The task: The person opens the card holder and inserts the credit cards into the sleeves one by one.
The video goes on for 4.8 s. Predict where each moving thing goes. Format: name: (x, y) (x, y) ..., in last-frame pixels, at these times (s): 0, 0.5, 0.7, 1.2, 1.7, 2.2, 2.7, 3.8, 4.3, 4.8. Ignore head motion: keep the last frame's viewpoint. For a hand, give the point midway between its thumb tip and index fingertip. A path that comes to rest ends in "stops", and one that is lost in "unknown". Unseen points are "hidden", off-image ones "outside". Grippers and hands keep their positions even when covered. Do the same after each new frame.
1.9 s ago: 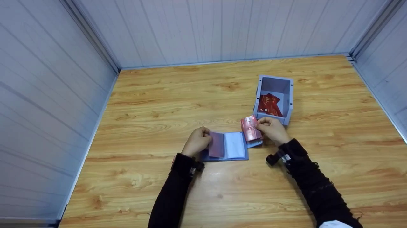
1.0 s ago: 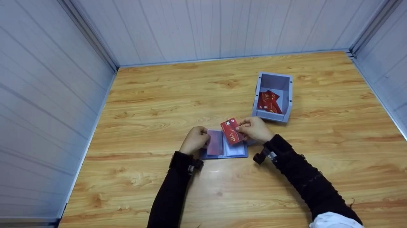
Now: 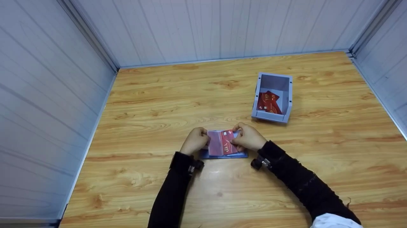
red VIP card: (228, 142) (225, 142) (224, 141) (222, 142) (219, 143) (219, 143) (217, 143) (215, 145) (217, 145) (221, 143)
left hand: (207, 136) (207, 136) (207, 137) (208, 136) (210, 136) (210, 136) (212, 137) (206, 137) (211, 138) (218, 145)
right hand: (230, 136) (228, 136) (227, 136) (226, 136) (224, 135) (224, 132) (224, 132) (226, 135) (226, 136) (240, 122)

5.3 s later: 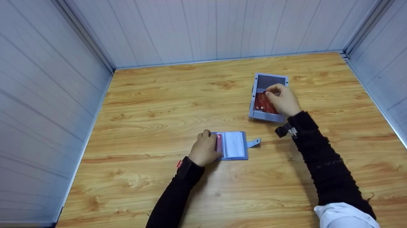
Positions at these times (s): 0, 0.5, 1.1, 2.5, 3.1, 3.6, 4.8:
red VIP card: (261, 102) (261, 102) (258, 100) (261, 99) (266, 91) (248, 105) (228, 132)
right hand: (264, 92) (262, 101) (257, 103) (264, 95) (269, 87) (253, 101) (232, 129)

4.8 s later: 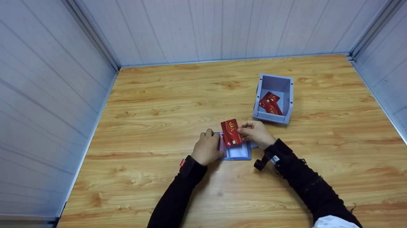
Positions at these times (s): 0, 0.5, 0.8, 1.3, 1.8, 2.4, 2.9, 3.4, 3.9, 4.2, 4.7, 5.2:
red VIP card: (231, 132) (232, 134) (232, 134) (230, 135) (228, 136) (219, 134) (220, 139) (223, 143) (227, 144) (230, 145) (234, 144) (236, 145)
left hand: (220, 146) (220, 145) (221, 131) (220, 129) (219, 131) (210, 128) (211, 130) (215, 135) (218, 136) (221, 137) (223, 137) (226, 138)
right hand: (236, 129) (236, 130) (237, 130) (235, 131) (234, 133) (240, 138) (243, 139) stops

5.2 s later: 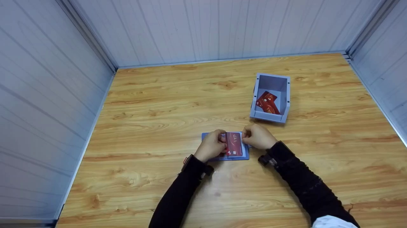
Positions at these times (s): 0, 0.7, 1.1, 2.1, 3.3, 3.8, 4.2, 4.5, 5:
right hand: (242, 138) (241, 139) (241, 139) (242, 132) (263, 104) (263, 105) (263, 103) (266, 99) (268, 101)

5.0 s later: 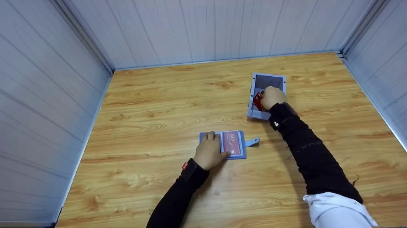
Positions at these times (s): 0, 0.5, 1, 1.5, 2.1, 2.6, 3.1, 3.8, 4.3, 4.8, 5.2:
red VIP card: (231, 143) (231, 143) (231, 143) (231, 143) (231, 143) (231, 143) (231, 143) hidden hidden (231, 132) (225, 133)
red VIP card: (259, 101) (266, 93) (255, 103) (237, 123) (237, 127) (239, 128) (242, 126) stops
left hand: (221, 142) (221, 143) (222, 143) (221, 143) (221, 143) (221, 143) (229, 146) (236, 143) (235, 143) (233, 139) (224, 135)
right hand: (264, 100) (269, 90) (258, 101) (240, 121) (239, 125) (243, 125) stops

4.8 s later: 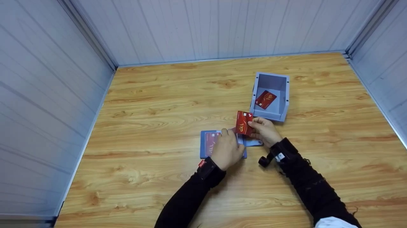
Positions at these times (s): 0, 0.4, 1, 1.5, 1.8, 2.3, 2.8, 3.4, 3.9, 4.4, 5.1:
red VIP card: (244, 124) (244, 124) (243, 125) (243, 123) (238, 126) (231, 138) (229, 141) (226, 141) (227, 141) (225, 142) (221, 142)
left hand: (234, 139) (225, 134) (211, 131) (207, 136) stops
right hand: (247, 122) (246, 122) (246, 123) (246, 121) (241, 123) (233, 134) (233, 137) (230, 138) (230, 136) (229, 136) (226, 136)

